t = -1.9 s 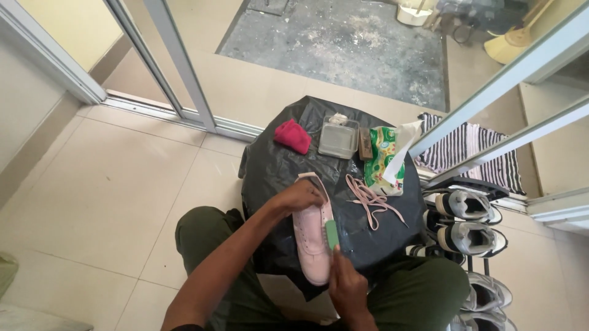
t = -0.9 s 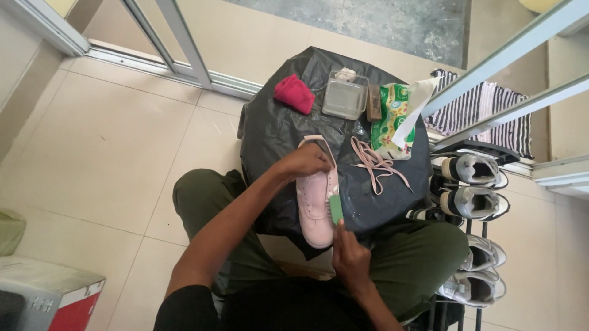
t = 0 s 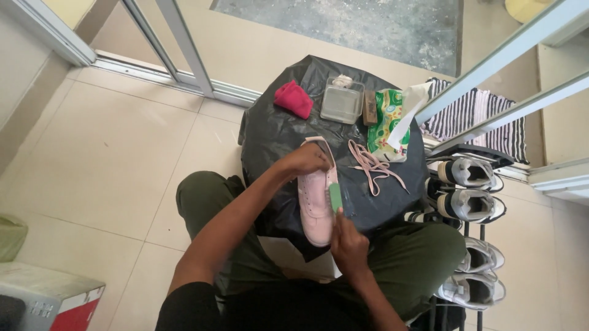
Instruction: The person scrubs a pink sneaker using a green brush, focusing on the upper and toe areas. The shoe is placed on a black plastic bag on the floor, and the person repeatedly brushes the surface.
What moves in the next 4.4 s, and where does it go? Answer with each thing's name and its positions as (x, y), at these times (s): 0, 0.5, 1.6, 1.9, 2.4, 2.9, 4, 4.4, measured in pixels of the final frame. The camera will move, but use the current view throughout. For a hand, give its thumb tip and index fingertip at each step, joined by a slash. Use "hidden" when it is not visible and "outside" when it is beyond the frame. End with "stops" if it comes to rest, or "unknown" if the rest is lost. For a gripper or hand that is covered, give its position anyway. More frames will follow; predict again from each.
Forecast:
left hand: (329, 169)/(331, 168) (328, 170)/(330, 172) (329, 169)/(321, 171) (328, 167)/(329, 167) (327, 168)/(320, 169) (328, 169)/(328, 171) (330, 172)/(319, 169) (332, 172)/(322, 172)

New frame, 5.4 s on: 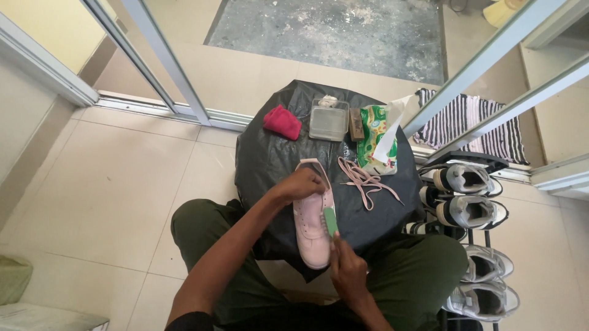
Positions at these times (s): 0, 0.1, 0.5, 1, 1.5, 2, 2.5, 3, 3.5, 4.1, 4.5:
green scrub brush: (331, 224) (333, 210) (335, 219) (336, 221) (339, 229) (341, 114) (329, 110) (330, 111) (334, 111) (334, 107) (363, 164)
left hand: (322, 192)/(311, 190) (324, 190)/(313, 191) (324, 186)/(325, 189) (322, 187)/(325, 191) (321, 185)/(323, 189) (322, 184)/(322, 182) (314, 185)/(321, 180) (312, 191)/(320, 179) (322, 191)/(323, 183) stops
right hand: (333, 248)/(335, 233) (333, 233)/(336, 217) (336, 240)/(336, 230) (337, 243)/(339, 229) (346, 252)/(343, 236) (343, 129)/(346, 124) (331, 123)/(336, 119) (334, 124)/(339, 120) (337, 125)/(342, 122) (336, 121)/(341, 116) (369, 184)/(368, 172)

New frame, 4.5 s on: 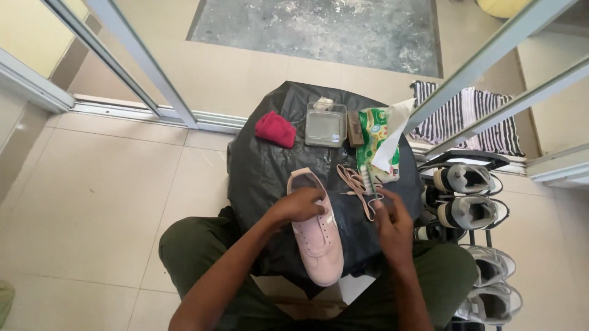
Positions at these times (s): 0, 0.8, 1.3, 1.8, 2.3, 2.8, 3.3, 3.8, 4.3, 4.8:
pink sneaker: (316, 228) (313, 230) (313, 232) (313, 229) (316, 234) (307, 221) (297, 204) (297, 199) (300, 203) (303, 208)
green scrub brush: (370, 182) (340, 235) (340, 238) (342, 245) (343, 244) (334, 228) (320, 208) (314, 193) (320, 199) (322, 200)
left hand: (326, 211)/(326, 202) (318, 211)/(323, 202) (321, 210)/(316, 208) (320, 207)/(320, 207) (326, 211)/(320, 211) (314, 200)/(312, 198) (304, 184)/(296, 179) (299, 179)/(297, 176) (307, 180)/(313, 178) (313, 185)/(315, 185)
right hand: (377, 204)/(375, 190) (341, 260)/(344, 240) (341, 264)/(343, 243) (343, 272)/(345, 252) (346, 271)/(348, 251) (338, 254)/(339, 236) (327, 233)/(324, 214) (335, 213)/(321, 197) (337, 203)/(328, 201) (336, 203)/(333, 205)

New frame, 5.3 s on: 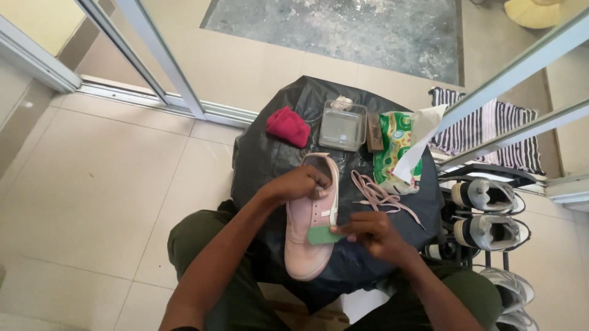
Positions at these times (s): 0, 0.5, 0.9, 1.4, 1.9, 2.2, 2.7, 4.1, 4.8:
green scrub brush: (326, 234) (336, 210) (339, 204) (344, 206) (332, 221) (343, 202) (330, 233) (322, 238) (323, 235)
left hand: (326, 194)/(326, 194) (328, 192)/(329, 190) (326, 193)/(328, 191) (324, 195)/(326, 194) (318, 194)/(307, 188) (321, 192)/(313, 195) (323, 194)/(325, 194) (308, 195)/(304, 186) (310, 193)/(304, 187)
right hand: (343, 234)/(339, 236) (355, 215)/(350, 215) (356, 210)/(352, 211) (358, 216)/(352, 210) (355, 225)/(339, 218) (365, 212)/(352, 200) (348, 236)/(340, 236) (344, 238)/(327, 234) (347, 233)/(331, 232)

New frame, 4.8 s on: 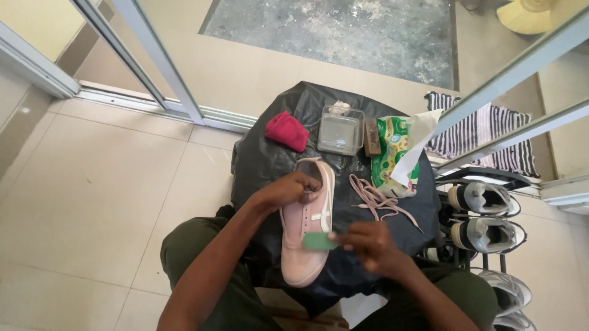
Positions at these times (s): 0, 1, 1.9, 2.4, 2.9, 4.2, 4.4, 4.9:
green scrub brush: (322, 241) (335, 220) (338, 207) (330, 210) (333, 203) (353, 131) (344, 128) (361, 140)
left hand: (309, 199)/(303, 193) (317, 195)/(318, 195) (317, 192)/(318, 191) (318, 191)/(321, 186) (316, 193)/(321, 191) (314, 199)/(324, 180) (314, 197)/(326, 178) (316, 195)/(327, 180)
right hand: (346, 239)/(330, 237) (357, 225)/(345, 225) (364, 217)/(349, 213) (352, 219)/(342, 217) (356, 218)/(344, 212) (366, 146)/(359, 138) (354, 137)/(350, 133) (370, 153)/(370, 136)

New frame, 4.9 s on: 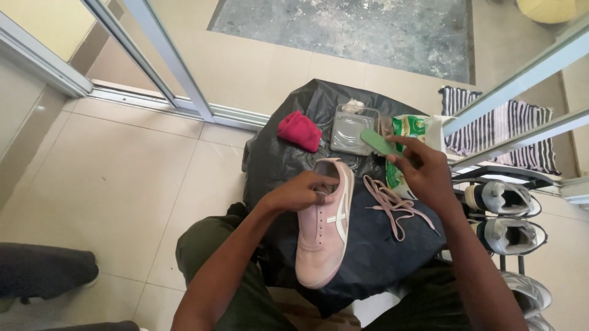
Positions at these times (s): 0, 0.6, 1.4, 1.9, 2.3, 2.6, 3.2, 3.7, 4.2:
green scrub brush: (379, 143) (351, 224) (345, 234) (376, 186) (378, 189) (378, 190) (345, 230) (351, 213) (328, 250)
right hand: (389, 157)/(389, 140) (366, 232)/(358, 220) (376, 228)/(361, 214) (386, 201)/(384, 186) (388, 202)/(384, 190) (386, 208)/(381, 197) (371, 233)/(356, 222) (369, 223)/(362, 206) (354, 254)/(336, 243)

